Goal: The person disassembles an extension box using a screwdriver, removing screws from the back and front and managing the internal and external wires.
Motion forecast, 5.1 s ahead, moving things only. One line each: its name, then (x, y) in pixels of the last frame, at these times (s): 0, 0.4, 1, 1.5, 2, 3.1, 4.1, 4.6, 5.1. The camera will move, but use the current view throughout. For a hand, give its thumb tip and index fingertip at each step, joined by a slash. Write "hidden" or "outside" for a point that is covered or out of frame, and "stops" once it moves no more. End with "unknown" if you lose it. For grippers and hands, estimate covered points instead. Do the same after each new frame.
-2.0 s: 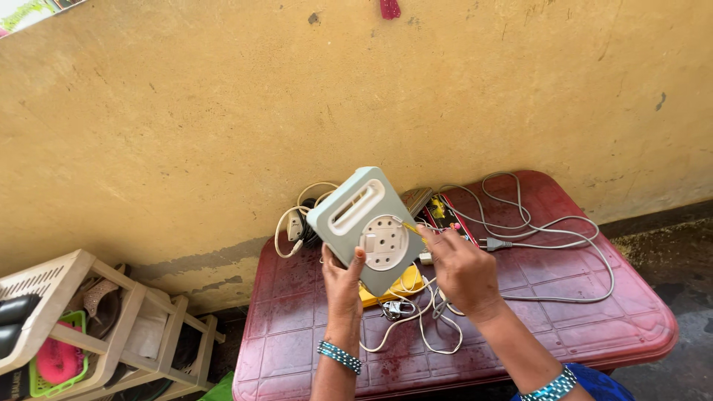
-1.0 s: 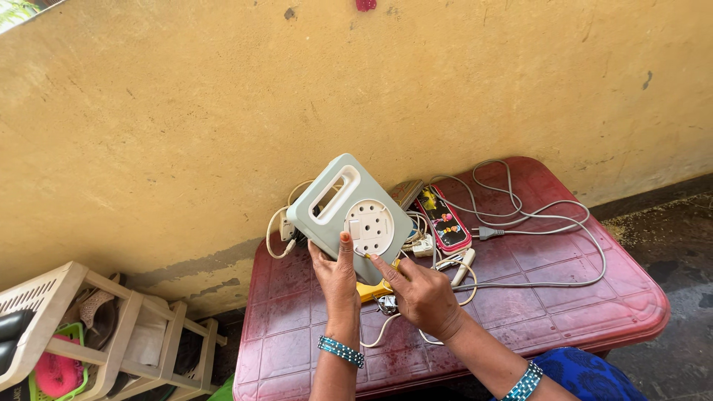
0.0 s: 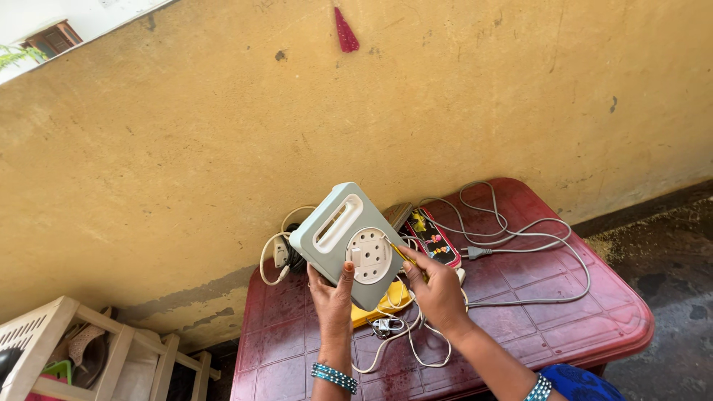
grey-green extension box: (352, 246) (359, 250) (337, 256) (322, 249) (327, 248) (349, 254) (347, 252) (350, 260) (366, 247)
yellow screwdriver: (403, 255) (401, 252) (356, 292) (407, 263) (384, 284) (400, 261) (398, 260) (440, 247) hidden
left hand: (351, 264)/(321, 246) (358, 270)/(333, 246) (323, 270)/(310, 252) (304, 264)/(295, 251) (314, 266)/(298, 250) (337, 263)/(319, 248) (342, 263)/(318, 242) (327, 272)/(318, 253) (352, 275)/(331, 246)
right hand: (404, 266)/(401, 247) (408, 263)/(401, 245) (372, 311)/(353, 290) (411, 272)/(406, 259) (383, 290)/(379, 271) (400, 271)/(398, 255) (403, 272)/(397, 255) (407, 254)/(422, 253) (401, 263)/(410, 250)

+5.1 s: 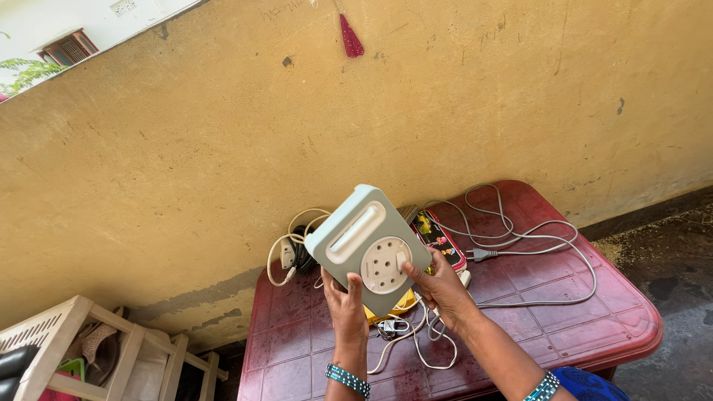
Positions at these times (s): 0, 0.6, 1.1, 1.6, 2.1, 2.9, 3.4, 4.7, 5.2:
grey-green extension box: (369, 250) (376, 248) (322, 257) (348, 260) (374, 256) (334, 263) (346, 266) (329, 263) (305, 268)
yellow screwdriver: hidden hidden (413, 263) (366, 296) (392, 252) (389, 283) (389, 295) (462, 247) (417, 236)
left hand: (354, 277)/(334, 248) (369, 268)/(340, 246) (298, 273)/(290, 255) (322, 269)/(317, 254) (368, 267)/(349, 249) (297, 269)/(304, 255) (316, 269)/(318, 253) (289, 272)/(302, 254) (260, 288)/(279, 258)
right hand: (404, 265)/(413, 252) (408, 263)/(413, 257) (413, 273)/(418, 245) (376, 311)/(369, 292) (404, 275)/(397, 253) (402, 294)/(390, 279) (401, 302)/(388, 292) (456, 243)/(448, 229) (427, 252)/(416, 240)

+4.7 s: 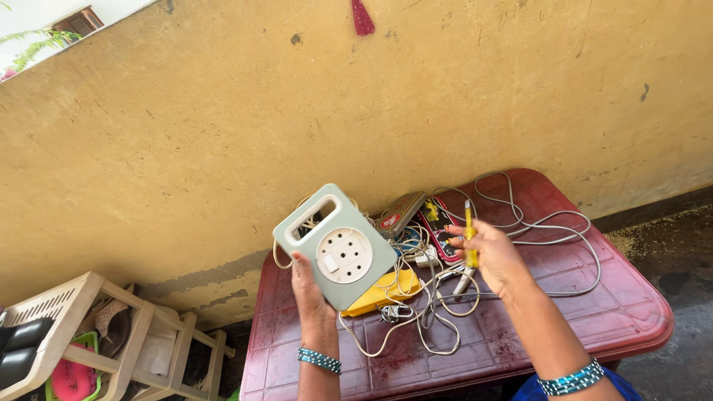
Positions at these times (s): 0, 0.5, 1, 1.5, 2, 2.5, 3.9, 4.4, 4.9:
grey-green extension box: (335, 247) (312, 251) (269, 248) (294, 261) (333, 258) (333, 265) (321, 261) (323, 267) (321, 271)
yellow screwdriver: (470, 236) (425, 223) (420, 277) (449, 210) (468, 223) (383, 295) (340, 305) (342, 269) (342, 274)
grey power cord with plug: (531, 226) (531, 226) (524, 227) (518, 217) (528, 220) (460, 243) stops
left hand: (296, 254)/(309, 237) (268, 268)/(287, 241) (224, 276)/(248, 240) (253, 274)/(269, 249) (312, 269)/(311, 246) (308, 262)/(315, 253) (286, 262)/(301, 251) (293, 265)/(305, 254) (303, 264)/(306, 258)
right hand: (464, 232)/(457, 217) (435, 240)/(423, 227) (415, 287)/(408, 293) (436, 218)/(450, 213) (459, 229)/(471, 224) (385, 305)/(386, 284) (336, 318)/(333, 299) (355, 286)/(346, 268) (355, 294)/(345, 273)

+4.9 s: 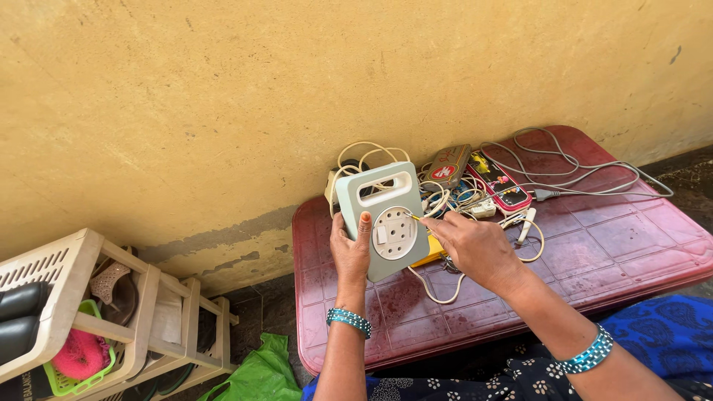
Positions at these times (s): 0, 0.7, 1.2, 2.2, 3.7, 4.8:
yellow screwdriver: (420, 219) (442, 218) (426, 223) (398, 264) (429, 232) (416, 271)
left hand: (369, 213)/(359, 210) (349, 214)/(349, 208) (351, 213)/(347, 203) (357, 217)/(350, 210) (369, 214)/(358, 206) (348, 214)/(347, 210)
right hand: (437, 239)/(423, 219) (444, 231)/(435, 214) (429, 232)/(425, 216) (411, 285)/(401, 264) (425, 237)/(422, 219) (412, 278)/(407, 261)

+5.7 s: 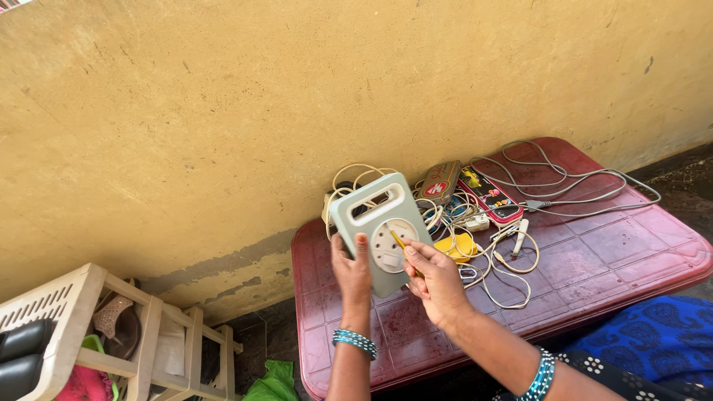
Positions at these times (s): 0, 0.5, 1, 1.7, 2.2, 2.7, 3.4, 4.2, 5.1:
grey-green extension box: (381, 233) (352, 237) (371, 244) (453, 321) (465, 341) (428, 247) (311, 211) (334, 212) (362, 209)
yellow screwdriver: (400, 242) (419, 266) (402, 277) (383, 237) (464, 277) (417, 193) (412, 180) (366, 249) (373, 230)
left hand: (361, 234)/(352, 227) (316, 234)/(325, 229) (339, 234)/(345, 228) (368, 246)/(380, 240) (433, 274)/(423, 260) (409, 268)/(396, 233) (320, 238)/(306, 221) (326, 241)/(326, 219) (357, 236)/(347, 220)
right hand: (413, 250)/(404, 242) (417, 274)/(409, 257) (417, 286)/(406, 277) (385, 250)/(382, 233) (458, 302)/(471, 273) (423, 211)/(421, 189) (417, 193)/(408, 174) (383, 262)/(369, 245) (381, 236)/(374, 224)

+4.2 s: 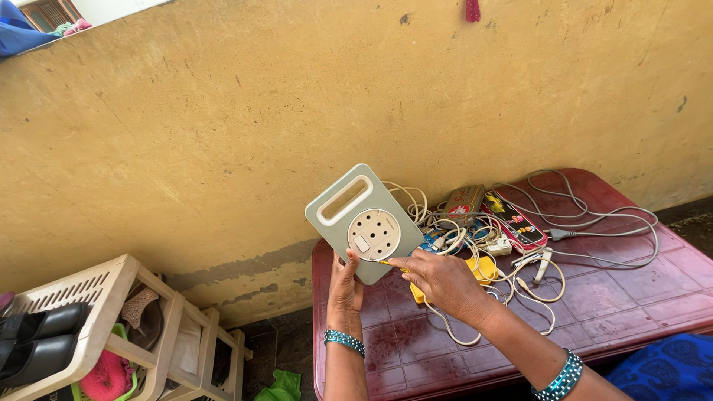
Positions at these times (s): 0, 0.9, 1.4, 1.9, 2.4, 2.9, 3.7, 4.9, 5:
grey-green extension box: (363, 224) (390, 224) (349, 229) (369, 228) (396, 231) (400, 230) (376, 237) (386, 236) (382, 238)
yellow screwdriver: (390, 263) (397, 245) (443, 235) (417, 268) (402, 249) (410, 240) (427, 256) (402, 253) (423, 226)
left hand: (351, 252)/(350, 230) (381, 249)/(370, 233) (337, 247)/(335, 234) (350, 246)/(349, 232) (395, 252)/(376, 236) (403, 248)/(379, 233) (355, 251)/(355, 233) (364, 249)/(368, 233) (359, 249)/(363, 236)
right hand: (406, 277)/(393, 259) (404, 251)/(398, 239) (450, 249)/(442, 229) (411, 274)/(404, 254) (415, 275)/(400, 246) (423, 267)/(409, 238) (453, 256)/(435, 254) (404, 256)/(401, 245) (417, 233)/(412, 227)

